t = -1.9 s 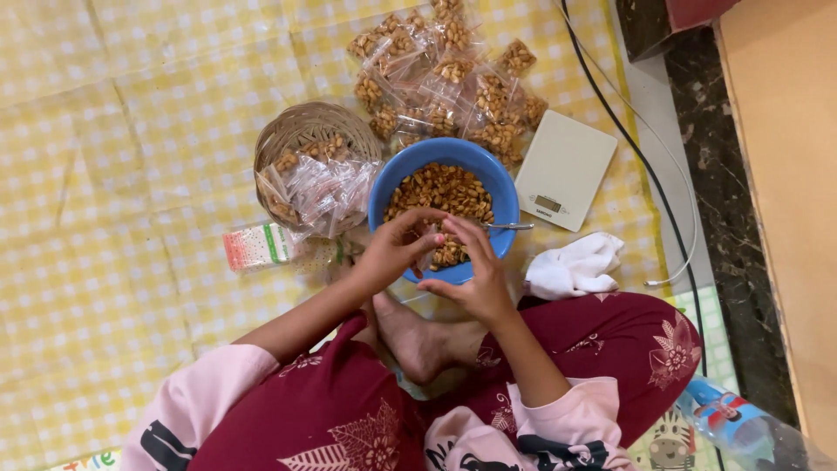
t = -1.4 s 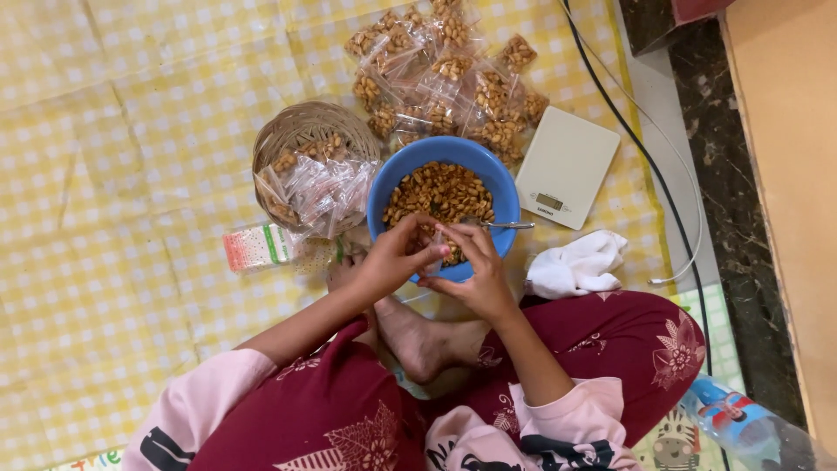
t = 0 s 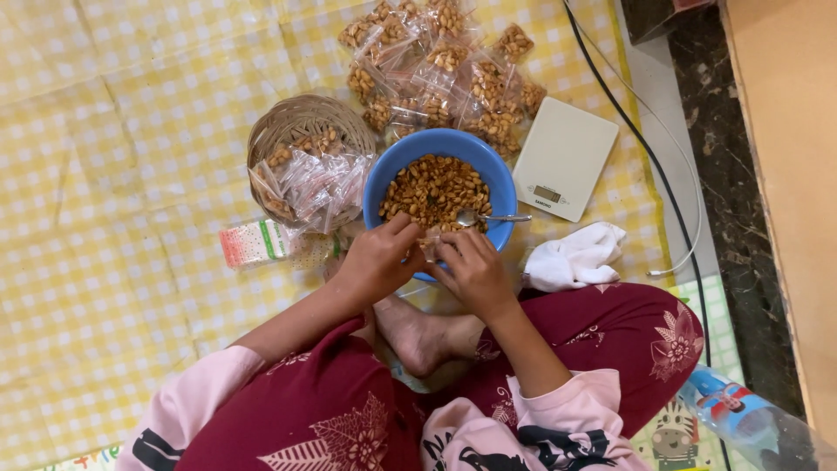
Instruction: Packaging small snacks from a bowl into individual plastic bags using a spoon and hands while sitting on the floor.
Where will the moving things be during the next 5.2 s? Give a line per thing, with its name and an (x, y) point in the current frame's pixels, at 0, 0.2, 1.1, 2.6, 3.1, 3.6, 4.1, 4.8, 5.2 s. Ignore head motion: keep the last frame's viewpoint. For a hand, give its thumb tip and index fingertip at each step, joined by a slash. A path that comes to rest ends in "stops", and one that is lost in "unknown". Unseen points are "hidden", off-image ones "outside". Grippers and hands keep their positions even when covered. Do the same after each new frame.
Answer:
small clear plastic zip bag: (426, 251) (437, 249) (431, 262) (433, 273) (438, 279) (437, 289) (438, 292) (438, 298) (437, 306)
metal spoon: (492, 217) (492, 217) (492, 218) (481, 209) (466, 202) (436, 200) (468, 183) (463, 220) (423, 223)
left hand: (416, 242)/(411, 248) (436, 274)/(441, 224) (440, 286)/(441, 251) (442, 296)/(446, 258) (440, 303)/(447, 263) (438, 315)/(446, 278) (437, 318)/(447, 281) (436, 323)/(447, 286) (433, 330)/(445, 298)
right hand: (425, 255)/(440, 252) (433, 260)/(447, 257) (508, 225)/(518, 217) (480, 204)/(479, 206) (467, 206)/(465, 209) (448, 210)/(439, 201) (477, 189)/(464, 178) (471, 213)/(460, 219) (442, 228)/(429, 227)

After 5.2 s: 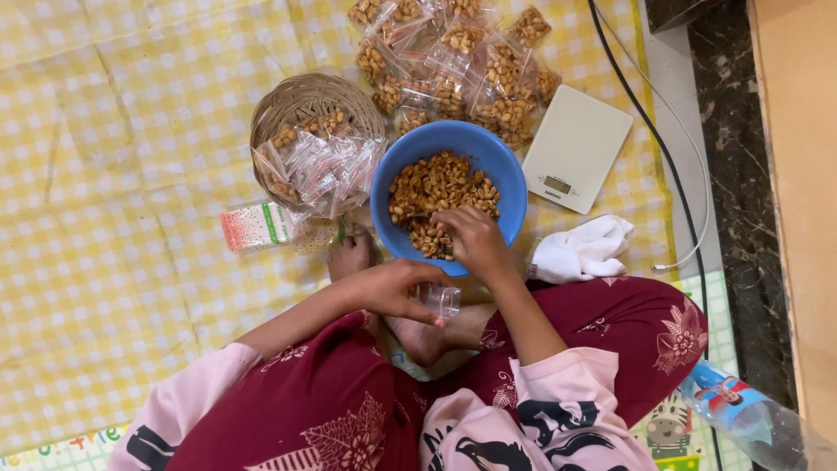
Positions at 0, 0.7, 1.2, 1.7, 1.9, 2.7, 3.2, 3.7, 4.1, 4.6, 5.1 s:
metal spoon: (429, 216) (437, 202) (472, 233) (489, 199) (457, 231) (458, 220) (454, 218) (443, 227) (459, 221) (459, 222) (447, 226)
right hand: (447, 221)/(434, 220) (452, 207)/(443, 204) (475, 212)/(473, 223) (485, 197)/(475, 197) (465, 211)/(456, 221) (468, 206)/(463, 215) (467, 206)/(458, 213) (443, 216)/(435, 220) (462, 206)/(459, 216) stops

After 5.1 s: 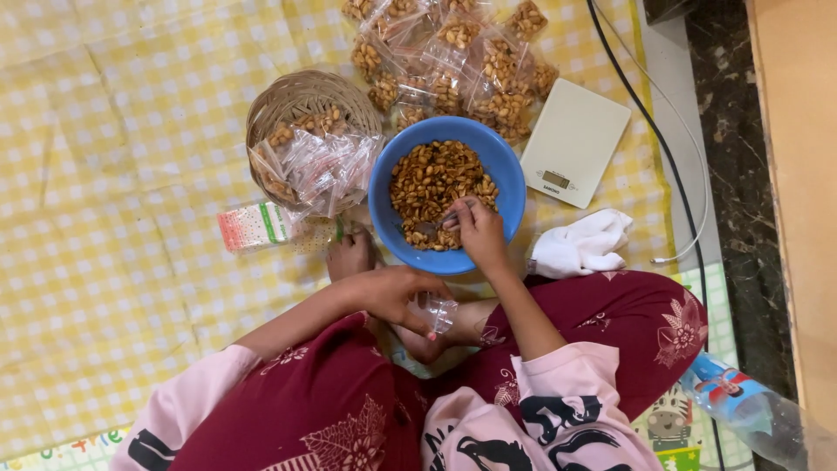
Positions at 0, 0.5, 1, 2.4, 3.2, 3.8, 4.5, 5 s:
small clear plastic zip bag: (437, 313) (436, 311) (437, 311) (430, 249) (426, 248) (429, 256) (432, 270) (433, 275)
metal spoon: (445, 222) (443, 219) (451, 214) (516, 214) (513, 192) (499, 191) (482, 186) (474, 188)
left hand: (424, 335)/(442, 299) (423, 336)/(442, 300) (424, 336)/(443, 299) (441, 273)/(438, 233) (438, 274)/(434, 233) (439, 280)/(437, 238) (437, 298)/(444, 256) (438, 301)/(445, 259)
right hand: (460, 199)/(451, 213) (461, 201)/(449, 211) (474, 193)/(460, 207) (559, 192)/(537, 206) (527, 187)/(519, 191) (500, 187)/(500, 190) (503, 180)/(491, 187) (499, 179)/(486, 187)

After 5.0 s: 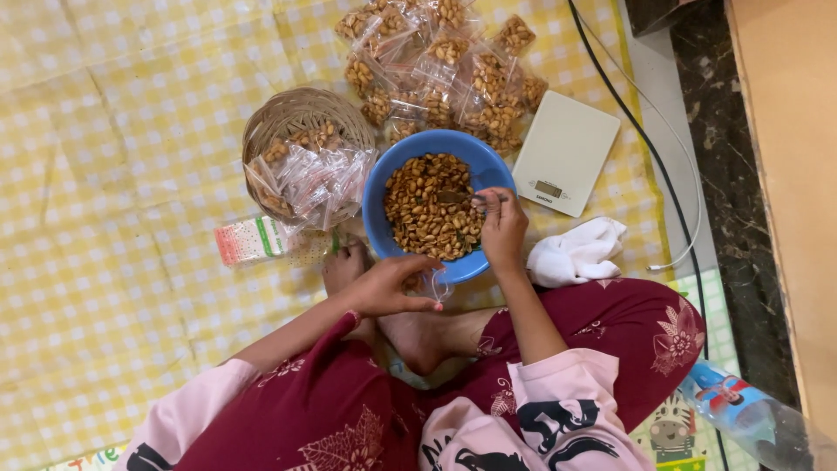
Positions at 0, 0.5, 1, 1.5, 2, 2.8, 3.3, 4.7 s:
small clear plastic zip bag: (430, 284) (429, 285) (416, 249) (418, 246) (407, 240) stops
metal spoon: (469, 198) (454, 213) (488, 208) (456, 242) (469, 211) (459, 218) stops
left hand: (436, 309)/(442, 268) (434, 308)/(441, 268) (424, 271)/(415, 236) (425, 270)/(415, 231) (421, 258)/(408, 223) stops
right hand: (494, 188)/(481, 196) (475, 195)/(463, 206) (520, 192)/(503, 204) (479, 230)/(468, 238) (482, 199)/(479, 206) (474, 197)/(469, 210) (476, 203)/(480, 192) (464, 241)/(471, 235)

